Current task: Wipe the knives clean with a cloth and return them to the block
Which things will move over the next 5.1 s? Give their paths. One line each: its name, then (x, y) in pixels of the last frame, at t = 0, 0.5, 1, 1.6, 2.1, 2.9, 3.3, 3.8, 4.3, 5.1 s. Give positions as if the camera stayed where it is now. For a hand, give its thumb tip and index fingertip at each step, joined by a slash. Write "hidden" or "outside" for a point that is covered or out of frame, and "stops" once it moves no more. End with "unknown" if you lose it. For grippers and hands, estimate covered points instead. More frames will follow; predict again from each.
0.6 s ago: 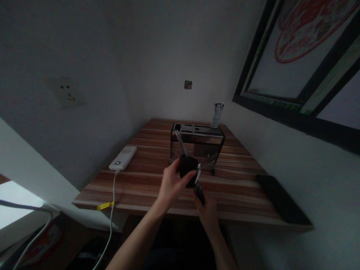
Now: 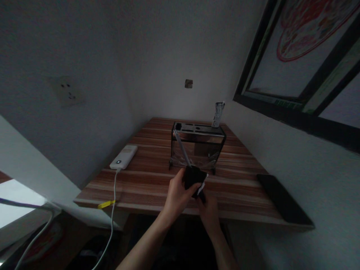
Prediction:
black cloth with white trim: (195, 180) (194, 179) (192, 178) (181, 156) (172, 134) (180, 148) (189, 159) (198, 177) (195, 178) (193, 173)
sharpening steel with black handle: (189, 164) (188, 164) (185, 162) (190, 173) (189, 170) (192, 172) (195, 177) (195, 162) (189, 164) (187, 159)
left hand: (200, 183)/(195, 173) (199, 184)/(194, 176) (196, 180)/(191, 173) (188, 157)/(182, 151) (179, 136)/(174, 131) (187, 148)/(182, 144) (195, 163)/(191, 158) (201, 181)/(198, 171) (199, 182)/(194, 173) (197, 177)/(192, 165)

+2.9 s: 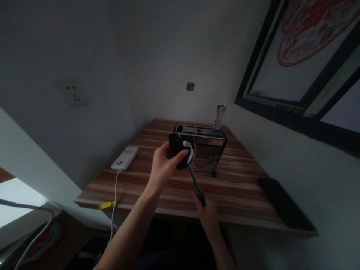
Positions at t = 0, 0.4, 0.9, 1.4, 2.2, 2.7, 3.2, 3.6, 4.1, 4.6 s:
black cloth with white trim: (181, 150) (190, 161) (199, 179) (195, 181) (193, 175) (188, 158) (176, 135) (175, 133) (187, 150) (196, 169)
sharpening steel with black handle: (192, 174) (196, 179) (195, 164) (190, 166) (188, 161) (194, 177) (191, 173) (191, 173) (194, 174) (193, 155)
left hand: (188, 150)/(183, 146) (196, 165)/(192, 160) (202, 183)/(199, 173) (200, 185)/(195, 175) (197, 179)/(193, 167) (195, 162)/(189, 152) (182, 136)/(177, 131) (182, 134)/(177, 132) (194, 153)/(189, 148) (202, 172)/(198, 166)

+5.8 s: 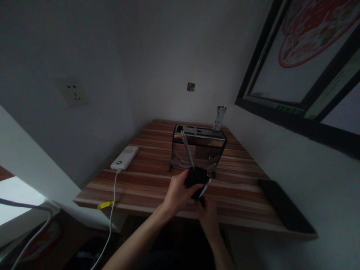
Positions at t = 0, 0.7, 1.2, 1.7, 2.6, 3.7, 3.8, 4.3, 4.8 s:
black cloth with white trim: (198, 181) (183, 157) (170, 136) (169, 138) (197, 174) (198, 184) (197, 182) (180, 158) (167, 139)
sharpening steel with black handle: (192, 165) (190, 175) (187, 174) (189, 174) (193, 159) (191, 167) (192, 165) (188, 177) (186, 173)
left hand: (202, 185)/(199, 176) (189, 157)/(184, 153) (175, 135)/(171, 133) (175, 136)/(173, 135) (201, 177)/(198, 174) (200, 188)/(198, 180) (200, 185)/(198, 178) (186, 160)/(182, 157) (172, 138)/(168, 134)

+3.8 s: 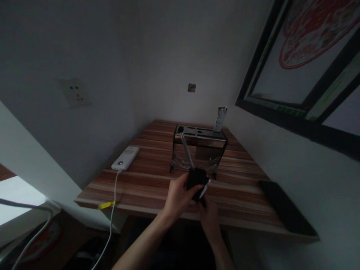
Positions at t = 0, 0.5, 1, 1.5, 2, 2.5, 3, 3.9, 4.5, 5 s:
black cloth with white trim: (197, 182) (181, 159) (168, 139) (179, 149) (193, 169) (198, 183) (197, 183) (185, 162) (177, 139) (178, 141)
sharpening steel with black handle: (192, 166) (188, 177) (186, 174) (190, 175) (189, 155) (192, 167) (190, 167) (190, 179) (190, 173) (190, 174)
left hand: (201, 186)/(198, 178) (187, 161)/(183, 157) (173, 138)/(169, 135) (184, 149)/(180, 147) (198, 171)/(195, 167) (201, 188)/(199, 178) (199, 189)/(198, 179) (190, 167)/(186, 161) (183, 141)/(177, 136) (184, 140)/(180, 137)

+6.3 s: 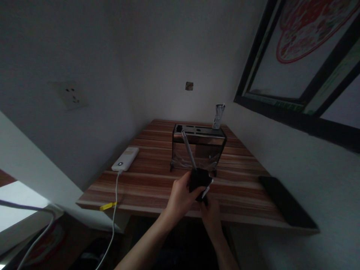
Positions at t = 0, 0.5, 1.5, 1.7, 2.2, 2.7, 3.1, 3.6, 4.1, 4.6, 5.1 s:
black cloth with white trim: (200, 183) (196, 181) (165, 143) (166, 139) (188, 156) (200, 178) (199, 182) (196, 181) (184, 166) (171, 145) (159, 132)
sharpening steel with black handle: (195, 167) (189, 165) (184, 172) (185, 172) (196, 176) (196, 163) (193, 166) (189, 165) (192, 181) (187, 171) (184, 167)
left hand: (204, 187)/(201, 177) (201, 185)/(198, 177) (170, 142)/(166, 140) (169, 137)/(166, 136) (195, 158)/(190, 152) (205, 182)/(202, 174) (204, 187)/(200, 176) (200, 186)/(196, 177) (190, 167)/(186, 163) (177, 145)/(172, 140) (162, 128)/(158, 126)
right hand: (199, 198)/(195, 195) (198, 198)/(194, 191) (193, 195)/(191, 194) (193, 195)/(191, 194) (195, 194)/(194, 196) (199, 195)/(195, 195) (199, 197)/(195, 194) (199, 198)/(194, 194) (193, 194)/(191, 191) stops

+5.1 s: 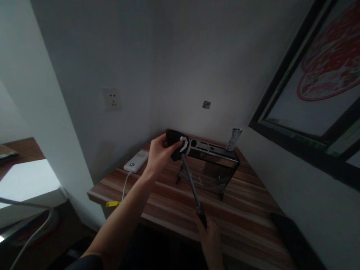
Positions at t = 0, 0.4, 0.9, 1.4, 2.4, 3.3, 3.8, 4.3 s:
black cloth with white trim: (178, 143) (162, 132) (175, 163) (171, 161) (206, 221) stops
sharpening steel with black handle: (191, 182) (192, 187) (211, 168) (237, 144) hidden (238, 121) (227, 124) (220, 133)
left hand: (182, 140)/(178, 138) (165, 129)/(163, 127) (175, 160)/(176, 159) (169, 159)/(170, 158) (204, 230)/(214, 216) stops

